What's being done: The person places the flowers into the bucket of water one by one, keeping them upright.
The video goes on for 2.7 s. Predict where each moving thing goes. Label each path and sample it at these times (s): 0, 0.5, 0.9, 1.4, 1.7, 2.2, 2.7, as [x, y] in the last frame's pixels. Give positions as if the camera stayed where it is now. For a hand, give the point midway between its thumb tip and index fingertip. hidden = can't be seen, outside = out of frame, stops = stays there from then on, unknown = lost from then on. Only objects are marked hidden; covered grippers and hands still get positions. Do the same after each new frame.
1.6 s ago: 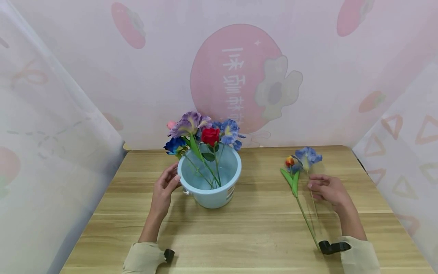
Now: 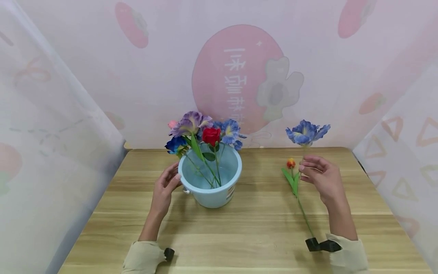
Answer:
blue artificial flower: [307, 137] [292, 123] [275, 108] [262, 98] [255, 94] [238, 96] [229, 107]
right hand: [291, 162] [278, 149] [261, 136] [248, 126] [240, 123] [226, 125] [219, 133]

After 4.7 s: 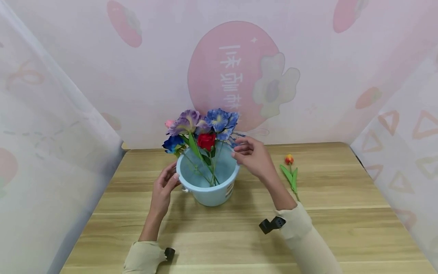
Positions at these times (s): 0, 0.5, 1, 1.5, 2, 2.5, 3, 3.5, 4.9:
orange-yellow tulip with green leaves: [294, 189] [294, 189] [294, 189] [294, 189] [294, 189] [294, 189] [294, 189] [294, 191] [291, 180]
right hand: [226, 147] [246, 153] [267, 159] [288, 165] [292, 169] [290, 177] [286, 182] [286, 184] [287, 167]

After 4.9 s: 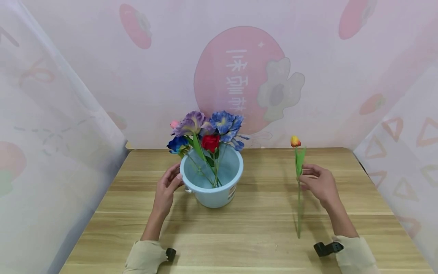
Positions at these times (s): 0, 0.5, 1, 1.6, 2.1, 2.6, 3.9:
orange-yellow tulip with green leaves: [299, 180] [289, 170] [279, 159] [265, 145] [256, 136] [247, 126] [219, 139]
right hand: [290, 171] [283, 161] [272, 151] [258, 139] [249, 131] [240, 121] [210, 135]

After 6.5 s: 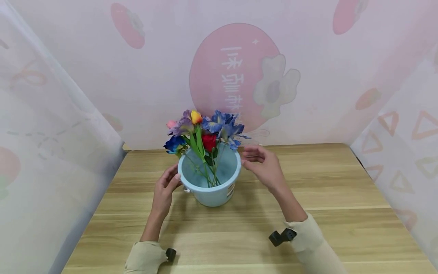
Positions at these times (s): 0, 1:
right hand: [235, 155] [268, 163]

